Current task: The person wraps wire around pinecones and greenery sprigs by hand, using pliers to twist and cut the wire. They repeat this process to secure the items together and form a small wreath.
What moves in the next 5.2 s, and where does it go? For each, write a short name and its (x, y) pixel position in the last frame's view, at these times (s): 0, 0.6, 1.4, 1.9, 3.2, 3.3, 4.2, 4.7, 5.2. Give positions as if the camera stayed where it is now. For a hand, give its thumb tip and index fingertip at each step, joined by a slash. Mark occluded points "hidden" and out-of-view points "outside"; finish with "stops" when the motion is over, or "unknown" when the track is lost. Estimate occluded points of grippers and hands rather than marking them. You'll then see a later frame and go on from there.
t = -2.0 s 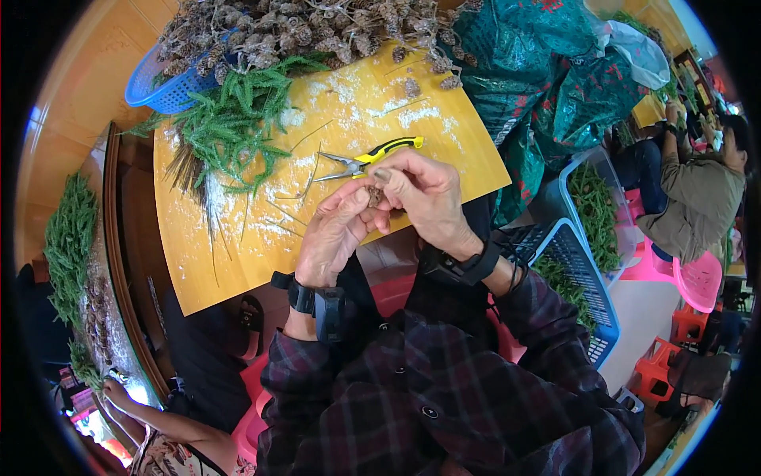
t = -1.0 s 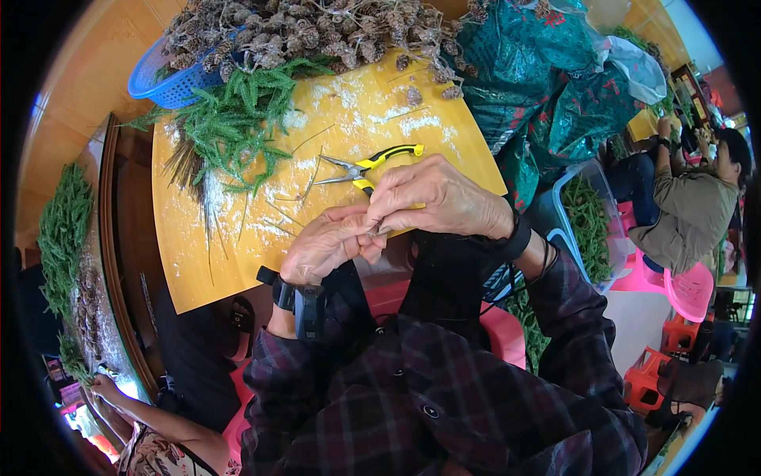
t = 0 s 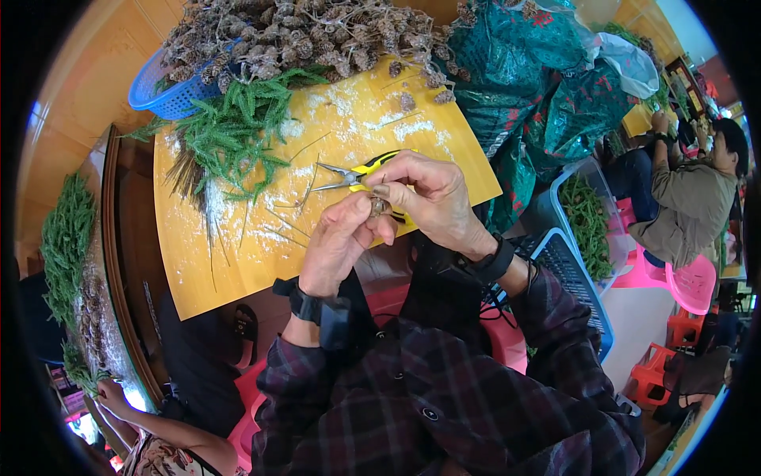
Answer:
small brown pinecone with wire: (379, 206) (382, 201) (372, 227) (355, 212) (353, 204) (354, 204) (366, 205) (352, 208) (355, 197)
green sprig: hidden hidden hidden hidden (262, 167) (263, 165) (267, 165) (320, 191) (336, 170)
left hand: (367, 203)/(389, 210) (374, 206)/(388, 207) (354, 194)/(352, 199) (309, 179)/(320, 186) (250, 136)/(246, 139) (252, 141)/(245, 139) (248, 148)/(253, 133) (308, 155)/(323, 145) (296, 167)/(294, 147)
right hand: (385, 187)/(374, 185) (379, 182)/(369, 175) (364, 215)/(368, 222) (353, 188)/(353, 198) (352, 177)/(346, 190) (351, 179)/(346, 192) (364, 173)/(355, 188) (347, 179)/(341, 196) (358, 164)/(350, 175)

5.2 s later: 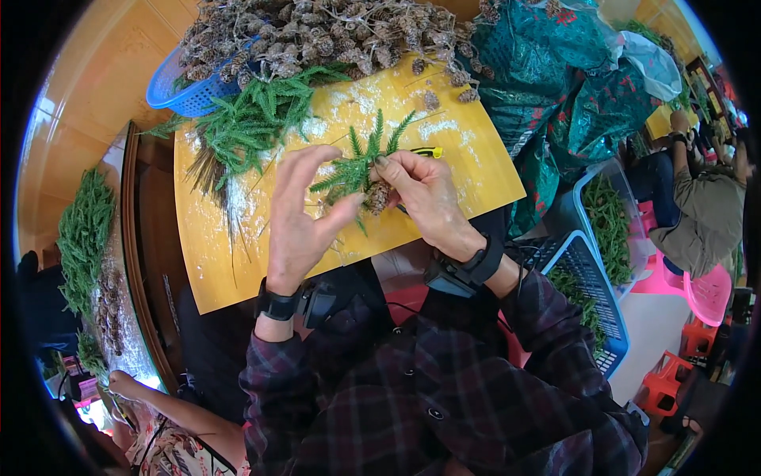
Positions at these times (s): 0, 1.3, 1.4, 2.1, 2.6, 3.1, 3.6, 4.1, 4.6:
small brown pinecone with wire: (377, 198) (391, 213) (390, 209) (372, 208) (368, 219) (364, 211) (381, 220) (383, 227) (372, 214)
green sprig: (358, 170) (346, 215) (343, 202) (349, 177) (355, 181) (354, 195) (355, 206) (355, 212) (349, 207)
left hand: (317, 168)/(314, 148) (356, 193)/(363, 190) (337, 172)/(342, 165) (340, 180)/(337, 163) (346, 189)/(344, 172) (348, 204)/(347, 205) (359, 215)/(364, 205) (359, 223)/(359, 214) (364, 212)/(361, 204)
right hand: (380, 165)/(372, 175) (390, 179)/(378, 200) (391, 175)/(379, 195) (381, 182)/(376, 183) (376, 196)/(376, 198) (373, 206)/(372, 194) (371, 208)/(367, 195) (370, 204)/(364, 195) (363, 197)/(357, 190)

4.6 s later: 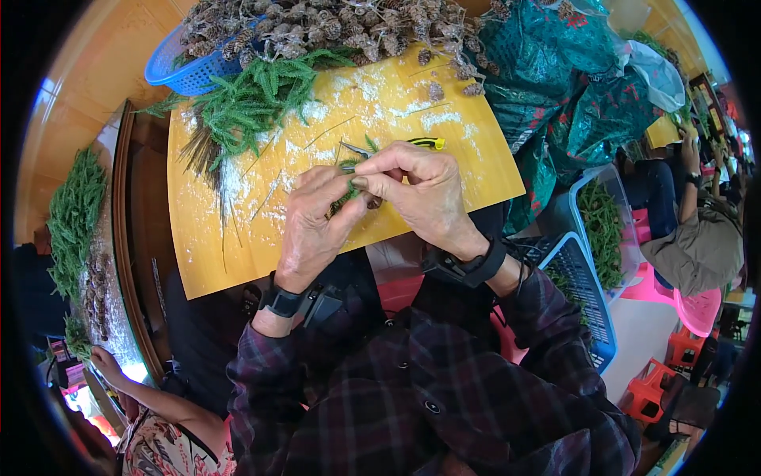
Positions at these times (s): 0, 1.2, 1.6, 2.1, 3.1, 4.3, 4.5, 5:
yellow-handled needle-nose pliers: (373, 156) (373, 156) (373, 156) (373, 156) (373, 156) (373, 156) (381, 160) (401, 161)
small brown pinecone with wire: (372, 200) (355, 249) (364, 224) (359, 253) (363, 272) (347, 224) (355, 225) (346, 214)
green sprig: (348, 193) (355, 243) (341, 225) (356, 245) (366, 259) (348, 214) (354, 216) (345, 208)
left hand: (364, 198)/(362, 190) (349, 225)/(356, 226) (359, 211)/(360, 213) (352, 224)/(361, 225) (358, 234)/(369, 234) (333, 203)/(340, 199) (341, 204)/(348, 203) (331, 195)/(337, 199)
right hand: (364, 183)/(358, 175) (355, 218)/(348, 206) (350, 202)/(337, 186) (364, 217)/(357, 201) (361, 239)/(370, 216) (394, 181)/(389, 133) (405, 201)/(401, 144) (415, 187)/(421, 155)

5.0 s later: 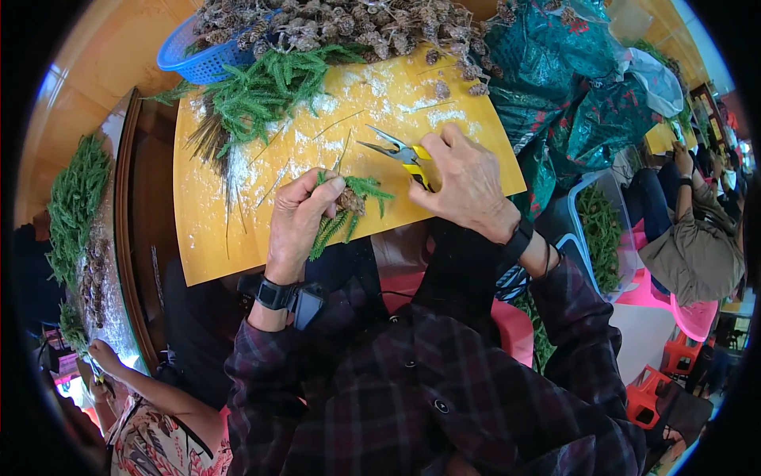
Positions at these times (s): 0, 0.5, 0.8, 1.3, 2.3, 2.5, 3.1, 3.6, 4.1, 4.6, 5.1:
yellow-handled needle-nose pliers: (407, 155) (394, 172) (391, 171) (390, 170) (401, 184) (401, 194) (396, 192) (394, 201) (403, 168) (388, 146) (373, 150)
green sprig: (352, 196) (352, 195) (350, 193) (351, 194) (354, 199) (354, 196) (355, 191) (355, 189) (351, 186) (348, 183) (429, 194)
left hand: (339, 182)/(344, 187) (339, 181)/(346, 184) (335, 180)/(344, 181) (337, 180)/(345, 182) (349, 194)/(351, 193) (351, 198)/(349, 191) (352, 194)/(351, 188) (353, 199)/(353, 193) (341, 184)/(348, 182) (315, 181)/(328, 166) (373, 189)/(379, 160)
right hand: (420, 179)/(427, 148) (415, 184)/(426, 166) (411, 185)/(423, 166) (409, 186)/(422, 168) (417, 200)/(430, 182) (421, 219)/(428, 208) (416, 224)/(424, 217) (413, 227)/(424, 219) (407, 194)/(419, 191) (403, 149)/(419, 149) (439, 220)/(437, 205)

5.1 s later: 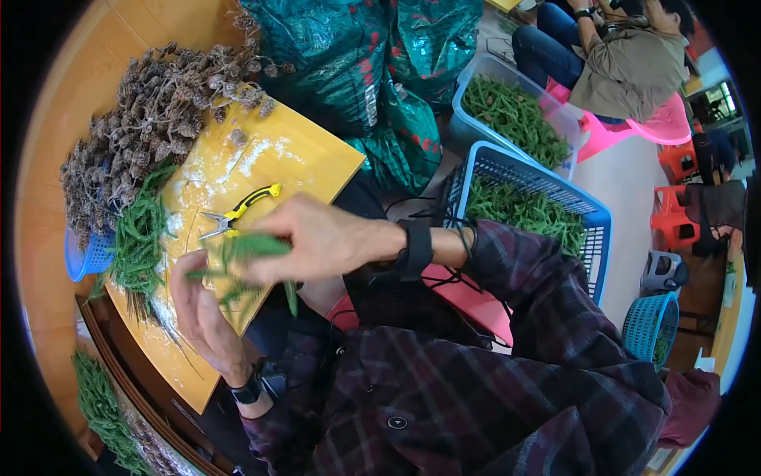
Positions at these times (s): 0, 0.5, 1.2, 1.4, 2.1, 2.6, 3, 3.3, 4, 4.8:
thin piece of wire: hidden hidden hidden hidden hidden hidden hidden hidden (178, 268) (130, 185)
left hand: (208, 289)/(201, 261) (217, 265)/(209, 242) (213, 265)/(211, 247) (208, 265)/(206, 248) (174, 291)/(164, 285) (173, 290)/(162, 280) (179, 285)/(177, 284) (181, 289)/(180, 290) (187, 273)/(185, 280) (131, 203)/(135, 194)
right hand: (265, 273)/(267, 255) (439, 88)/(417, 95) (214, 158)/(209, 144) (177, 217)/(161, 207) (174, 243)/(164, 233) (190, 247)/(183, 241) (184, 224)/(182, 229) (189, 255)/(190, 259) (179, 266)/(187, 273) (128, 190)/(125, 197)

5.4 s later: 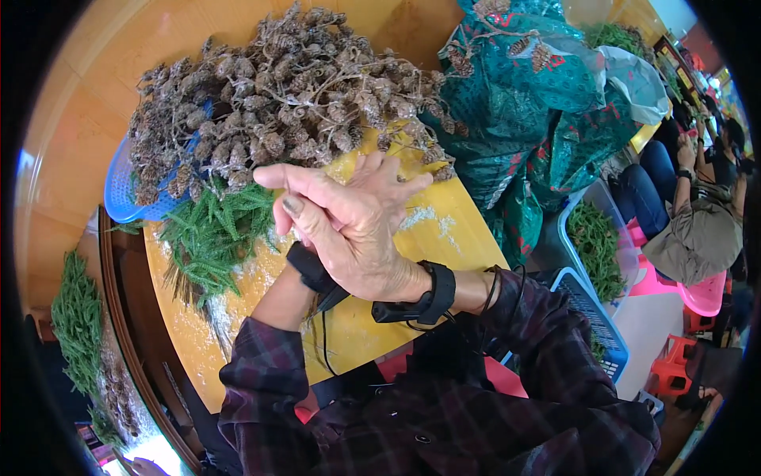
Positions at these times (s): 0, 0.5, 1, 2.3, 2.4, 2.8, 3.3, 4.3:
small brown pinecone: (344, 188) (291, 186) (253, 211) (251, 225) (257, 226) (264, 230) (245, 219) (262, 224)
thin piece of wire: (287, 186) (290, 171) (269, 196) (273, 216) (274, 216) (276, 216) (267, 221) (275, 222)
left hand: (391, 211)/(403, 181) (274, 188)/(291, 173) (245, 223)/(254, 199) (261, 230)/(264, 206) (258, 230)/(266, 206) (256, 236)/(264, 200) (248, 232)/(250, 200) (272, 237)/(263, 205)
right hand: (281, 204)/(259, 175) (282, 195)/(263, 175) (274, 200)/(262, 195) (279, 216)/(282, 233) (280, 217)/(284, 233) (283, 216)/(284, 228) (277, 221)/(279, 230) (282, 224)/(288, 232)

